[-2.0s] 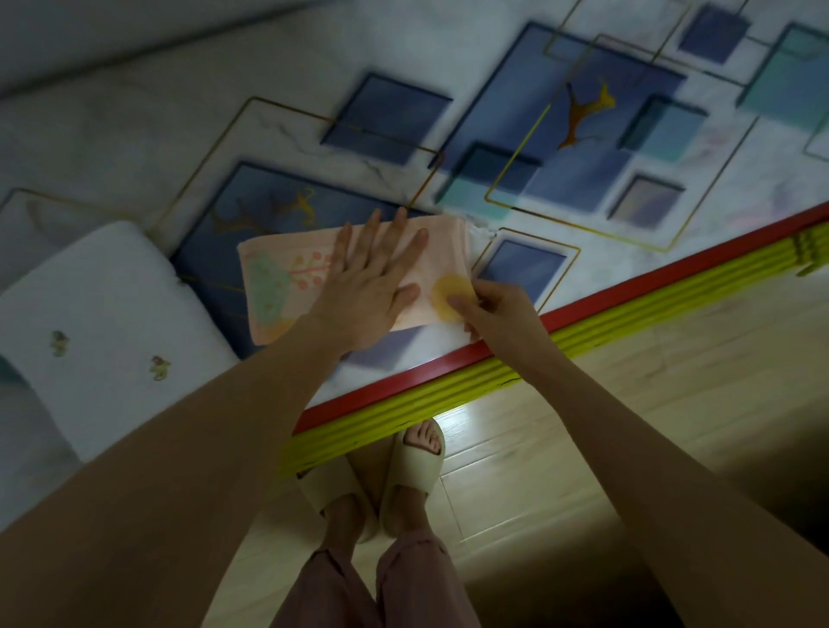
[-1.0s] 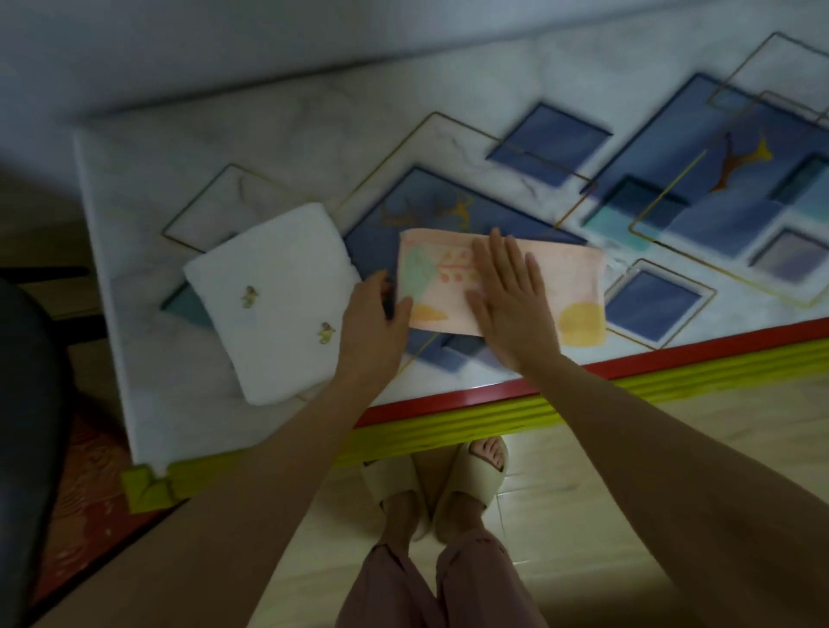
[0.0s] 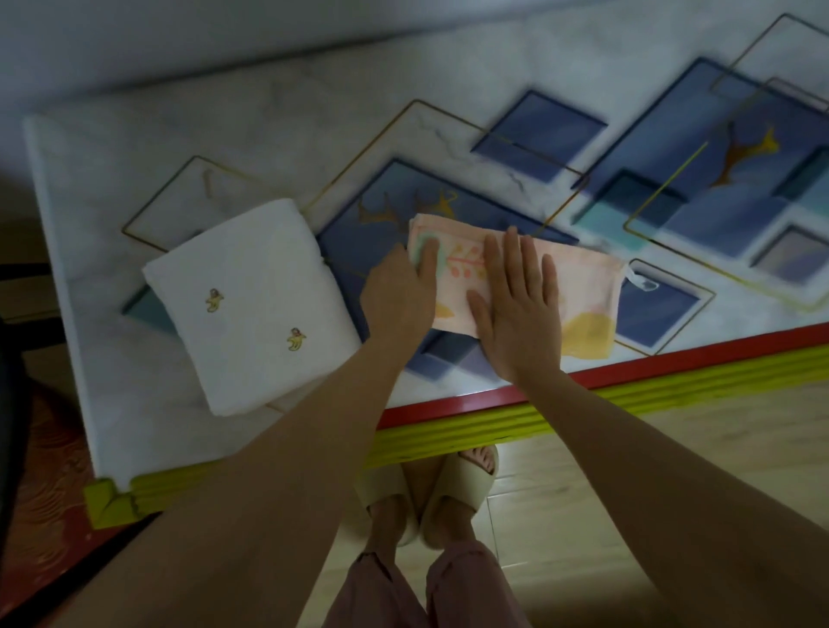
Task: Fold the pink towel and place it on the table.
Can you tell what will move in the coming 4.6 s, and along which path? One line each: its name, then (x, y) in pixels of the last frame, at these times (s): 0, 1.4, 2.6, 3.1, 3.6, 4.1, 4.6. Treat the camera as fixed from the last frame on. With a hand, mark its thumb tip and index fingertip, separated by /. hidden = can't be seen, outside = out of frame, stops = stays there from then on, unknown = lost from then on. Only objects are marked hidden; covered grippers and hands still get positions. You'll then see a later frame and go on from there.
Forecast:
peach-pink patterned towel: (512, 285) (515, 277) (532, 316) (489, 303) (437, 283) (394, 259) (420, 255)
left hand: (430, 237)/(412, 259) (489, 240)/(472, 197) (526, 268)/(495, 275) (470, 261)/(461, 250) (393, 281)/(395, 228) (311, 279)/(350, 248) (330, 188)/(331, 188)
right hand: (475, 288)/(498, 240) (618, 263)/(598, 261) (582, 269)/(595, 277) (504, 266)/(506, 280) (456, 233)/(459, 261) (416, 260)/(397, 205) (448, 282)/(415, 204)

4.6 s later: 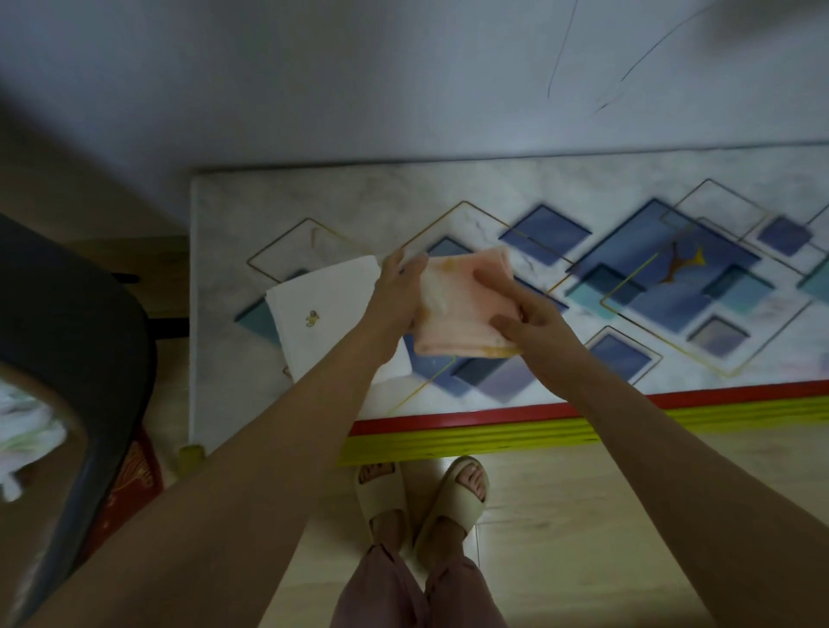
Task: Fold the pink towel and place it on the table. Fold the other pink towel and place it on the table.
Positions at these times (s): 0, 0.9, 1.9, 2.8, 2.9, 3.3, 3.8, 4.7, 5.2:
peach-pink patterned towel: (464, 304) (465, 315) (446, 287) (439, 285) stops
left hand: (424, 258)/(415, 256) (448, 281)/(431, 272) (445, 294)/(424, 260) unknown
right hand: (490, 322)/(477, 275) (497, 277)/(499, 291) (456, 295)/(459, 261) outside outside outside outside outside outside

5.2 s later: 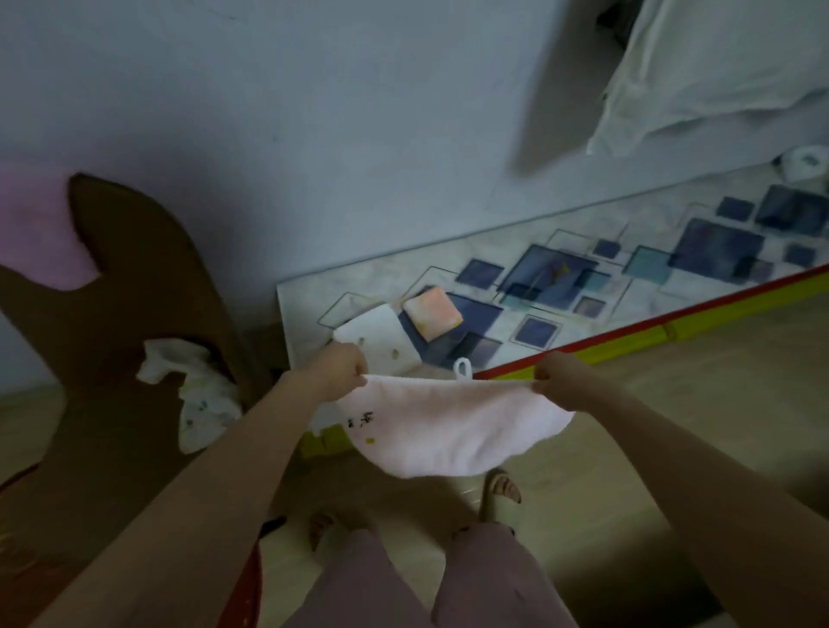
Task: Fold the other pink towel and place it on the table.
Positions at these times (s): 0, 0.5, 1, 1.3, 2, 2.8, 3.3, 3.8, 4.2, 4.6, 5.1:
pale pink embroidered towel: (451, 422) (531, 327) (523, 305) (518, 324) (517, 322) (534, 321) (540, 325) (539, 333) (530, 347) (529, 343) (528, 304)
left hand: (368, 376)/(357, 385) (453, 311)/(451, 321) (480, 343)/(482, 347) (484, 373)/(482, 372) (446, 328)/(443, 331) (508, 296)/(508, 303) (557, 294)/(553, 300) (541, 302)/(538, 290) (507, 316)/(501, 310) (509, 309)/(503, 307) (508, 287)/(501, 283)
right hand: (537, 384)/(551, 391) (571, 289)/(577, 300) (572, 324)/(570, 324) (565, 360)/(562, 351) (473, 379)/(466, 376) (544, 339)/(546, 343) (581, 336)/(583, 341) (589, 334)/(582, 329) (546, 320)/(543, 318) (550, 307)/(547, 306) (555, 274)/(550, 275)

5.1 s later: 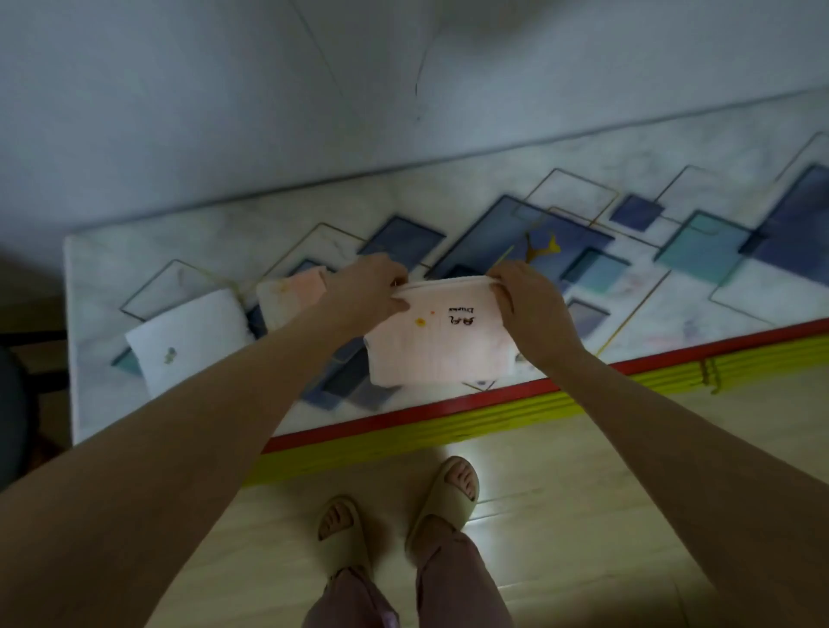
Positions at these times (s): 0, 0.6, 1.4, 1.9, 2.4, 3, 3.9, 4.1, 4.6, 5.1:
pale pink embroidered towel: (440, 333) (409, 436) (422, 335) (418, 350) (418, 346) (427, 357) (436, 352) stops
left hand: (407, 298)/(400, 283) (360, 373)/(342, 383) (399, 348)/(408, 313) (381, 432)/(393, 392) (397, 426)/(401, 382) (392, 342)/(387, 342) (396, 319)/(392, 314) (399, 316)/(376, 300) (379, 321)/(373, 308) (419, 350)/(421, 319)
right hand: (500, 281)/(493, 279) (479, 363)/(474, 362) (428, 349)/(434, 317) (464, 451)/(435, 404) (438, 404)/(435, 390) (455, 350)/(462, 354) (474, 340)/(488, 335) (484, 353)/(493, 351) (482, 339)/(498, 337) (446, 348)/(455, 318)

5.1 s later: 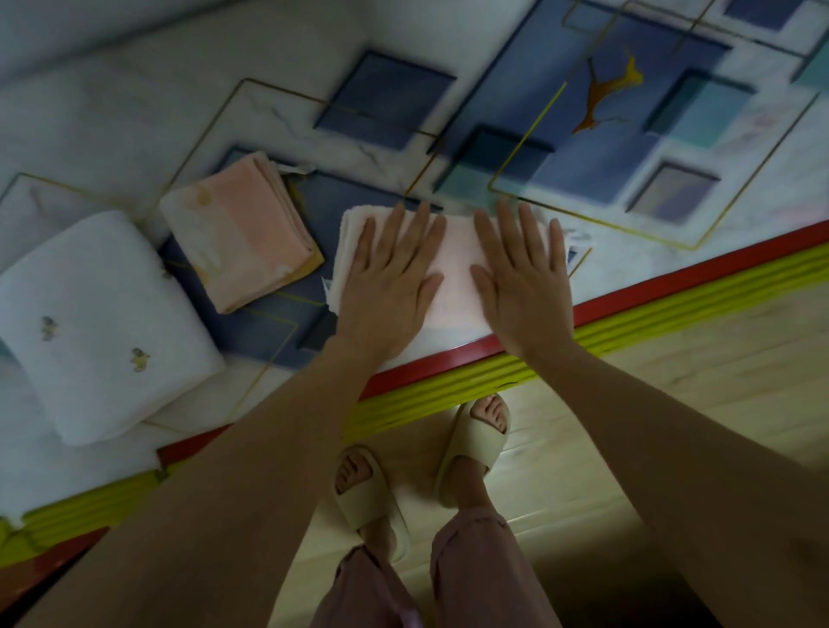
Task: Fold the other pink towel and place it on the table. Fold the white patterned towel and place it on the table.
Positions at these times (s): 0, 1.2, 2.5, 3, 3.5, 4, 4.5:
pale pink embroidered towel: (453, 269) (451, 268) (374, 305) (421, 257) stops
left hand: (434, 272)/(430, 225) (333, 290)/(324, 284) (260, 413)/(249, 378) outside outside outside unknown
right hand: (474, 264)/(483, 215) (477, 278)/(498, 238) (352, 325)/(343, 264) outside outside outside unknown

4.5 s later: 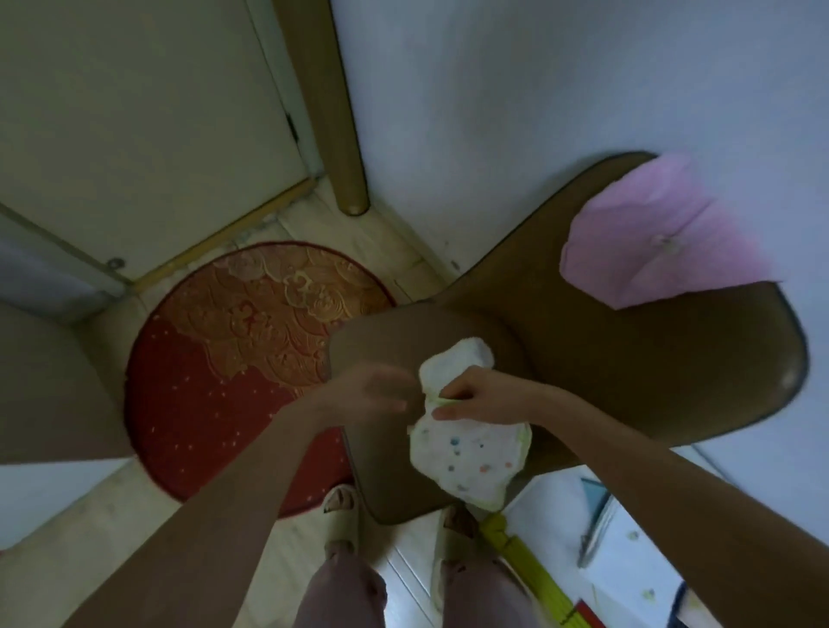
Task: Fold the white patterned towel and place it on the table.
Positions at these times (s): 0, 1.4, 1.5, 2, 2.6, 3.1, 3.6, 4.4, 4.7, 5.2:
white patterned towel with green trim: (466, 434) (425, 262) (430, 272) (446, 349) (456, 249) (435, 363) (416, 437) (424, 424) (424, 416) (428, 391)
left hand: (405, 404)/(412, 375) (385, 54)/(397, 81) (354, 85)/(363, 101) (379, 196)/(375, 232) (355, 76)/(363, 119) (352, 310)/(351, 319) (359, 384)/(356, 394) (390, 348)/(389, 353) (403, 364)/(410, 352) (419, 357)/(421, 333)
right hand: (431, 409)/(460, 417) (447, 284)/(445, 271) (483, 289)/(482, 279) (567, 334)/(562, 335) (626, 163)/(598, 171) (536, 370)/(532, 366) (490, 427)/(484, 430) (484, 371)/(483, 377) (460, 376)/(468, 363) (462, 368)/(480, 352)

